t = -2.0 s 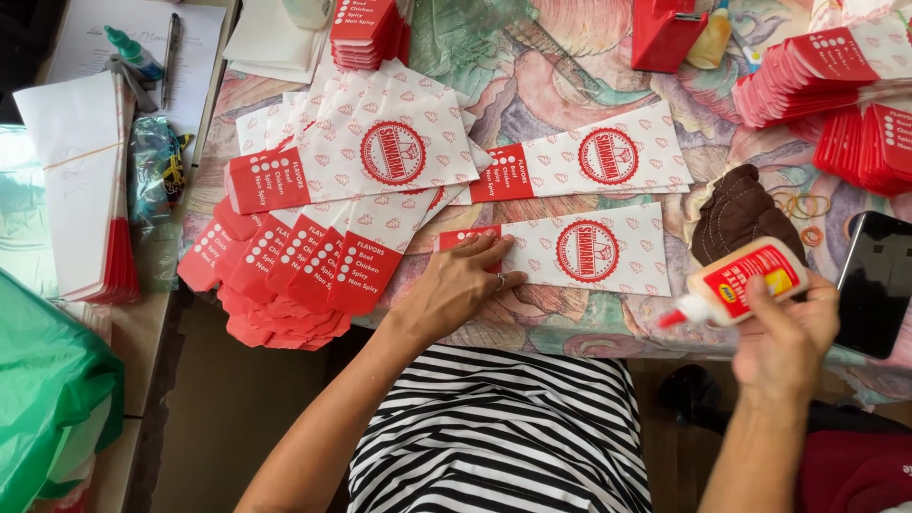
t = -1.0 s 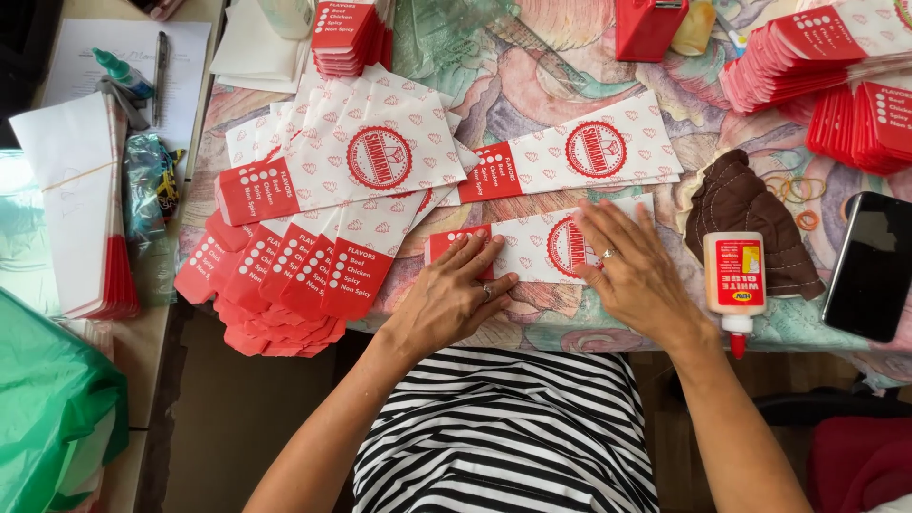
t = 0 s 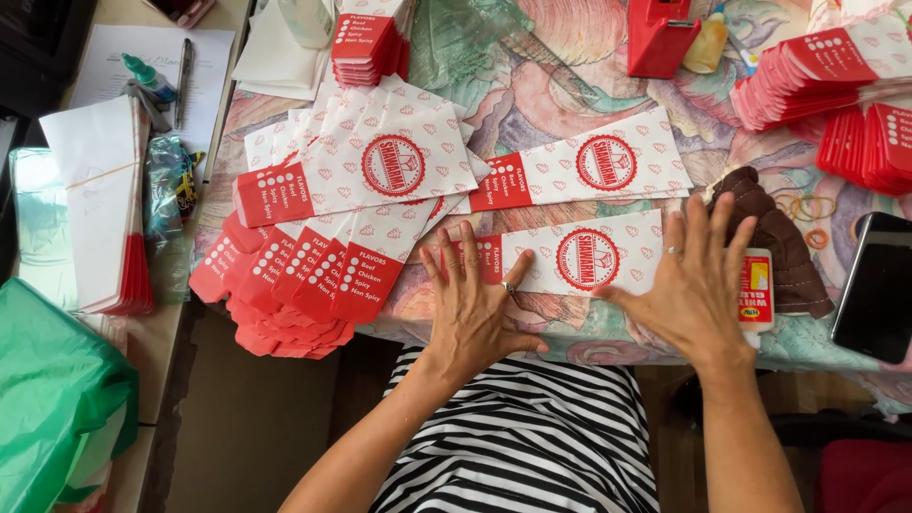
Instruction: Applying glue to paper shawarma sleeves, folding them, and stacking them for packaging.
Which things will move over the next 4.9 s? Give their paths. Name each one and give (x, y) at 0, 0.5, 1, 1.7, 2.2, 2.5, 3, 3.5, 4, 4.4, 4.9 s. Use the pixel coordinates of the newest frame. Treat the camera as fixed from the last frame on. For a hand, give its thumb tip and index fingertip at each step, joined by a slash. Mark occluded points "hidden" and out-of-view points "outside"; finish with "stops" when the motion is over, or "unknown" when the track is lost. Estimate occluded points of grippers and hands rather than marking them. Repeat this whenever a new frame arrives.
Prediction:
white glue bottle: (754, 292) (754, 292) (736, 280) (840, 306) (819, 285) (801, 284) (743, 311) (668, 307) (747, 324) (568, 293) (567, 272)
red and white shawarma sleeve: (559, 258) (450, 205) (359, 181) stops
red and white shawarma sleeve: (577, 168) (587, 175) (582, 234) (581, 239) (574, 284) (557, 268) (551, 262) (561, 260) (561, 257) (555, 247) (557, 247)
left hand: (551, 354)/(532, 249) (409, 223)/(385, 246) (502, 248)/(531, 217) (541, 247)/(553, 220) (529, 212)/(538, 194) (502, 223)/(524, 222) (523, 287)/(515, 276) (520, 236)/(511, 238) (518, 228)/(511, 233) (519, 227)/(518, 220) (521, 247)/(519, 242)
right hand: (594, 289)/(678, 206) (626, 208)/(601, 195) (725, 278)/(749, 266) (850, 306)/outside (824, 290)/(862, 266) (807, 289)/(848, 266) (745, 319)/(790, 324) (667, 312)/(706, 311) (748, 326)/(789, 339) (561, 302)/(595, 290) (566, 275)/(625, 245)

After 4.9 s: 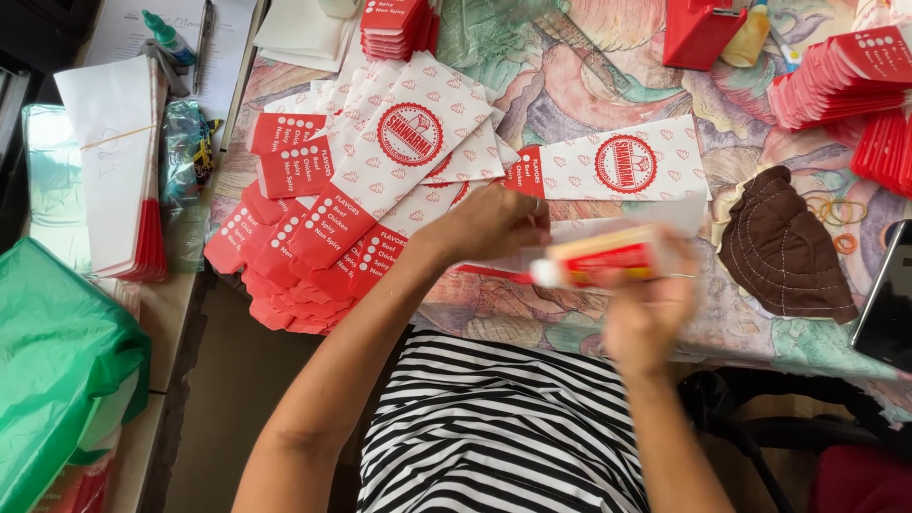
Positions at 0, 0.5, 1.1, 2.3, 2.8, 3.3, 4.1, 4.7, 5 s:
white glue bottle: (604, 259) (754, 260) (766, 278) (766, 278) (766, 278) (766, 278) (766, 278) (833, 290) (708, 276)
red and white shawarma sleeve: (584, 235) (574, 253) (575, 253) (580, 253) (575, 253) (559, 298) (377, 176) stops
red and white shawarma sleeve: (596, 165) (596, 165) (596, 165) (596, 165) (596, 165) (599, 165) (598, 227) stops
left hand: (546, 234)/(544, 228) (549, 289)/(535, 277) (498, 276)/(497, 267) (584, 270)/(572, 221) (506, 278)/(469, 219) (551, 314)/(579, 286) (572, 264)/(578, 225) (557, 214)/(540, 236) (564, 200)/(551, 209)
right hand: (596, 264)/(660, 236) (705, 275)/(709, 281) (652, 297)/(646, 289) (638, 297)/(655, 211) (660, 310)/(688, 209) (639, 196)/(633, 188) (643, 266)/(638, 253) (807, 295)/(862, 277) (684, 282)/(723, 272)

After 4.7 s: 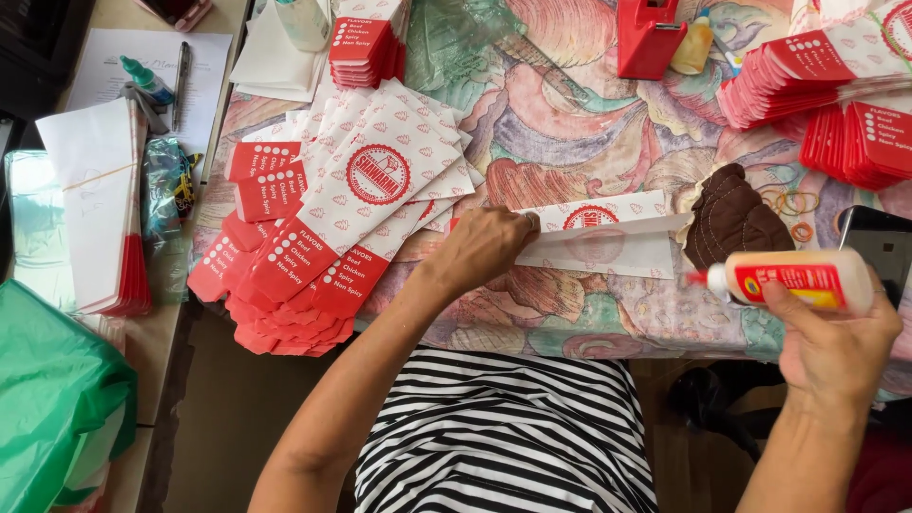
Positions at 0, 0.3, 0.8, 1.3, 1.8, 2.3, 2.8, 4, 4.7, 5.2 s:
white glue bottle: (788, 281) (671, 275) (745, 282) (628, 270) (518, 244) (702, 266) (711, 283) stops
left hand: (529, 225)/(515, 248) (536, 211)/(524, 221) (533, 209)/(523, 217) (535, 210)/(526, 209) (539, 210)/(534, 209) (543, 265)/(501, 278) (532, 267)/(530, 261) (548, 297)/(476, 211) (547, 329)/(511, 237) (544, 284)/(523, 226)
right hand: (769, 287)/(818, 266) (654, 282)/(688, 271) (729, 281)/(770, 275) (600, 280)/(645, 260) (497, 260)/(528, 234) (700, 259)/(710, 255) (630, 277)/(627, 268) (564, 279)/(611, 197) (623, 309)/(664, 278) (571, 265)/(587, 210)

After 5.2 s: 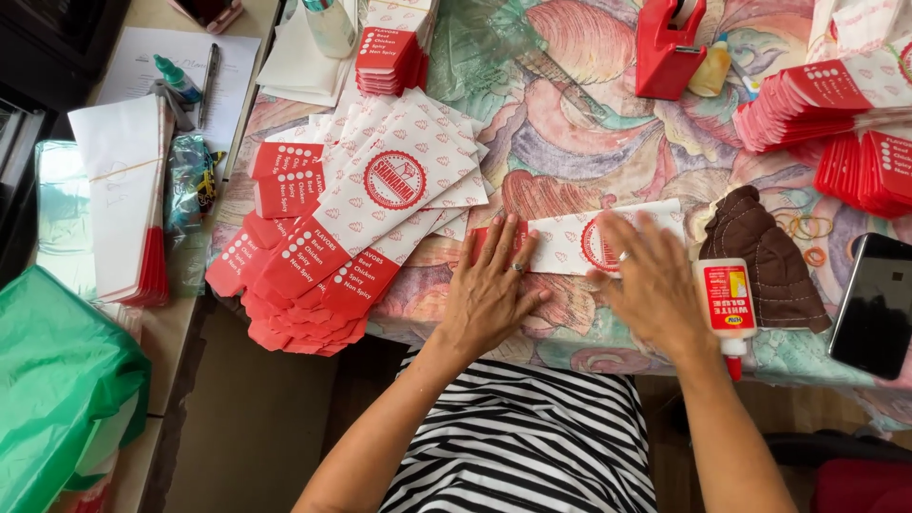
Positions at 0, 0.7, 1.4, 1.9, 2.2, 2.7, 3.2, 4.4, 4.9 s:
red and white shawarma sleeve: (574, 244) (570, 250) (568, 249) (551, 274) (570, 295) (494, 291) (398, 200) stops
brown quilted cloth: (761, 252) (761, 252) (761, 252) (761, 252) (761, 252) (761, 252) (727, 214) (609, 206) (663, 237)
left hand: (554, 292)/(536, 235) (519, 265)/(545, 223) (477, 288)/(458, 246) (533, 335)/(488, 293) (506, 346)/(496, 289) (412, 307)/(413, 317) (371, 199)/(350, 171) (597, 128)/(614, 170) (715, 288)/(706, 201)
right hand: (582, 274)/(599, 221) (571, 278)/(592, 215) (572, 282)/(596, 213) (548, 353)/(568, 253) (566, 334)/(592, 260) (567, 253)/(554, 232) (700, 208)/(747, 187) (588, 228)/(589, 195) (637, 227)/(623, 194)

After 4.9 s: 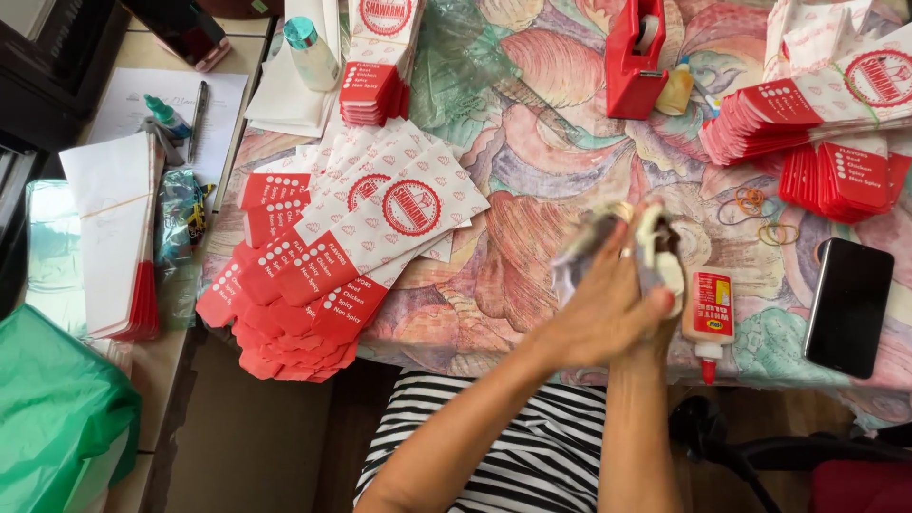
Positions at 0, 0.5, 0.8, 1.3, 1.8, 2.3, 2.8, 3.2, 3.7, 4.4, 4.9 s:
brown quilted cloth: (627, 254) (634, 301) (644, 301) (551, 279) (548, 297) (617, 298) (657, 309) (676, 313) (529, 321) (544, 297) (642, 287)
left hand: (678, 300)/(667, 218) (626, 369)/(637, 301) (616, 336)/(625, 316) (562, 223)/(571, 244) (558, 199)/(559, 257) (648, 352)/(641, 283) (652, 344)/(644, 318) (648, 368)/(644, 331) (548, 291)/(588, 255) (546, 221)/(583, 248) (634, 375)/(640, 326)
right hand: (606, 244)/(593, 214) (645, 247)/(614, 257) (681, 232)/(609, 241) (550, 300)/(537, 279) (558, 331)/(572, 319) (630, 295)/(582, 251) (627, 293)/(594, 248) (688, 294)/(673, 255) (536, 333)/(567, 256) (585, 333)/(599, 342) (639, 279)/(642, 260)

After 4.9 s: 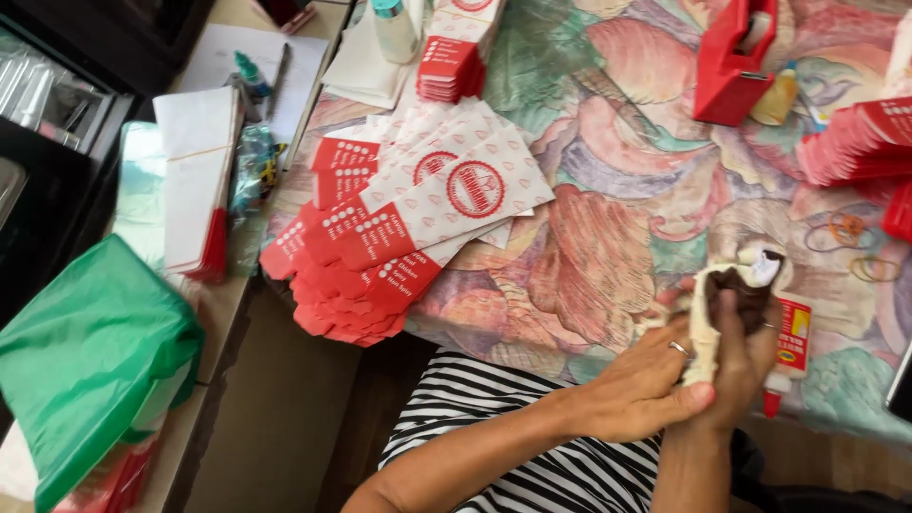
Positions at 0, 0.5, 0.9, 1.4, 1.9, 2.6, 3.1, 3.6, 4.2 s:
red and white shawarma sleeve: (443, 205) (443, 205) (443, 219) (415, 207) (424, 212) (443, 230) (453, 223) (450, 223) hidden
brown quilted cloth: (734, 306) (837, 312) (809, 298) stops
loose pile of shawarma sleeves: (405, 222) (405, 219) (414, 227) (401, 223) (414, 224) (411, 233) (419, 232) (420, 228) (501, 189)
left hand: (713, 398)/(718, 347) (516, 297)/(489, 163) (425, 222)/(355, 166) (370, 149)/(337, 170) (394, 172)/(359, 201) (400, 209)/(363, 209) (416, 215)/(379, 204) (407, 232)/(365, 192) (451, 183)/(498, 106)
right hand: (727, 298)/(731, 278) (840, 265)/(839, 256) (492, 282)/(510, 236) (437, 248)/(467, 217) (442, 258)/(471, 230) (442, 254)/(451, 238) (427, 250)/(429, 245) (423, 260)/(443, 230) (558, 255)/(638, 181)

